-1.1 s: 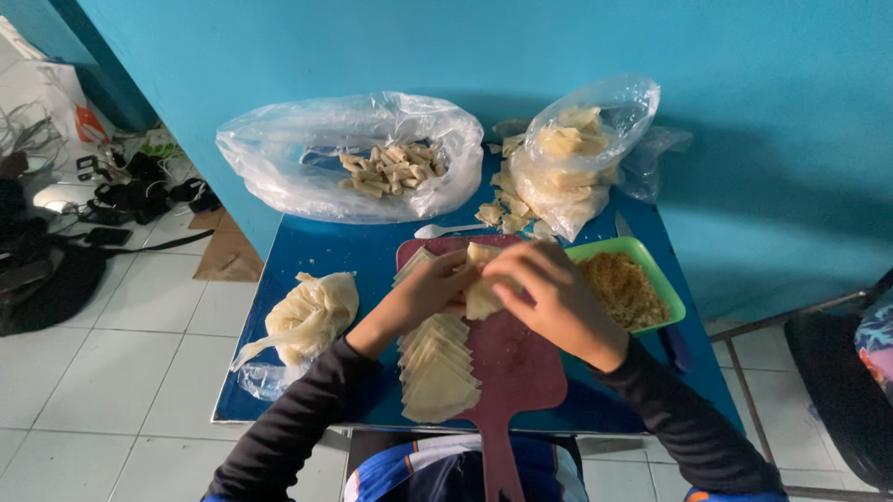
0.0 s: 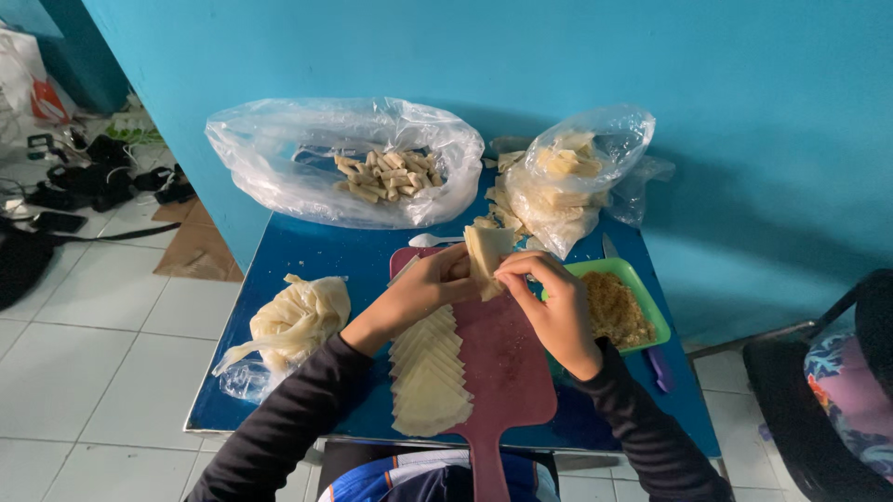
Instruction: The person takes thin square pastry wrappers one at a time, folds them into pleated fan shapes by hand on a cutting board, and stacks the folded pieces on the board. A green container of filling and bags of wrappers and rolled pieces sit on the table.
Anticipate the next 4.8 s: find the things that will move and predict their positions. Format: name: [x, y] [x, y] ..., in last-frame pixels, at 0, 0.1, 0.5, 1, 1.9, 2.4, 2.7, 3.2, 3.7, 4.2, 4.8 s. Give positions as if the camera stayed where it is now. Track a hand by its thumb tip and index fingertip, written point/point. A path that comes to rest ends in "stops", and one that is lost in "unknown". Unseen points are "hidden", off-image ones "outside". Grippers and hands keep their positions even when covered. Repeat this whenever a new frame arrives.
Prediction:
stack of pale yellow pastry wrappers: [487, 259] [483, 255] [479, 251] [470, 259] [435, 297] [447, 312] [449, 318] [470, 322] [466, 317] [447, 318] [447, 284]
thin translucent pastry wrapper: hidden hidden [494, 255] [509, 240] [469, 251] [493, 292] [496, 280] [506, 289] [506, 286] [505, 288] [499, 290]
left hand: [480, 287]/[488, 254] [481, 287]/[489, 255] [472, 267]/[483, 244] [455, 243]/[461, 241] [465, 249]/[483, 259] [488, 278]/[497, 268] [484, 282]/[480, 270] [495, 283]/[477, 264] [495, 279]/[470, 259] [479, 291]/[471, 282] [473, 256]/[473, 228]
right hand: [503, 276]/[504, 272] [496, 275]/[497, 269] [507, 246]/[503, 243] [548, 218]/[541, 217] [498, 259]/[493, 252] [503, 276]/[501, 266] [511, 268]/[514, 263] [523, 279]/[527, 266] [525, 276]/[527, 265] [539, 257]/[528, 250] [511, 275]/[510, 267]

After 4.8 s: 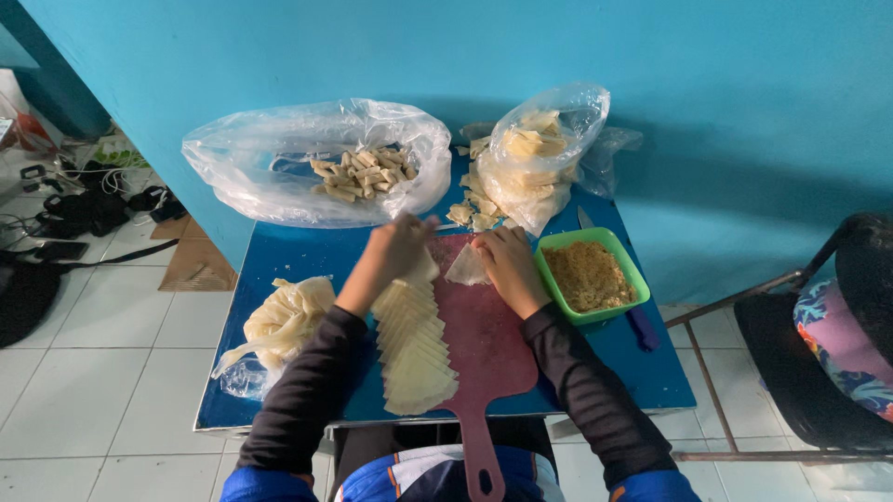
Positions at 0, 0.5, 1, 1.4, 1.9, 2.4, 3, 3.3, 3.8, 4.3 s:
stack of pale yellow pastry wrappers: [419, 265] [389, 229] [400, 239] [425, 247] [421, 239] [420, 238] [422, 240] [424, 243] [443, 250] [448, 245]
left hand: [439, 237]/[436, 212] [386, 194]/[392, 177] [402, 215]/[408, 194] [426, 227]/[428, 220] [416, 215]/[416, 208] [415, 215]/[414, 210] [416, 217]/[415, 211] [419, 220]/[417, 213] [430, 242]/[439, 223] [440, 246]/[446, 220]
right hand: [479, 251]/[476, 244] [465, 239]/[469, 238] [463, 238]/[468, 239] [471, 227]/[468, 217] [479, 253]/[478, 244] [468, 263]/[472, 262] [471, 265]/[475, 266] [473, 273]/[476, 274] [467, 258]/[469, 248] [458, 256]/[458, 250]

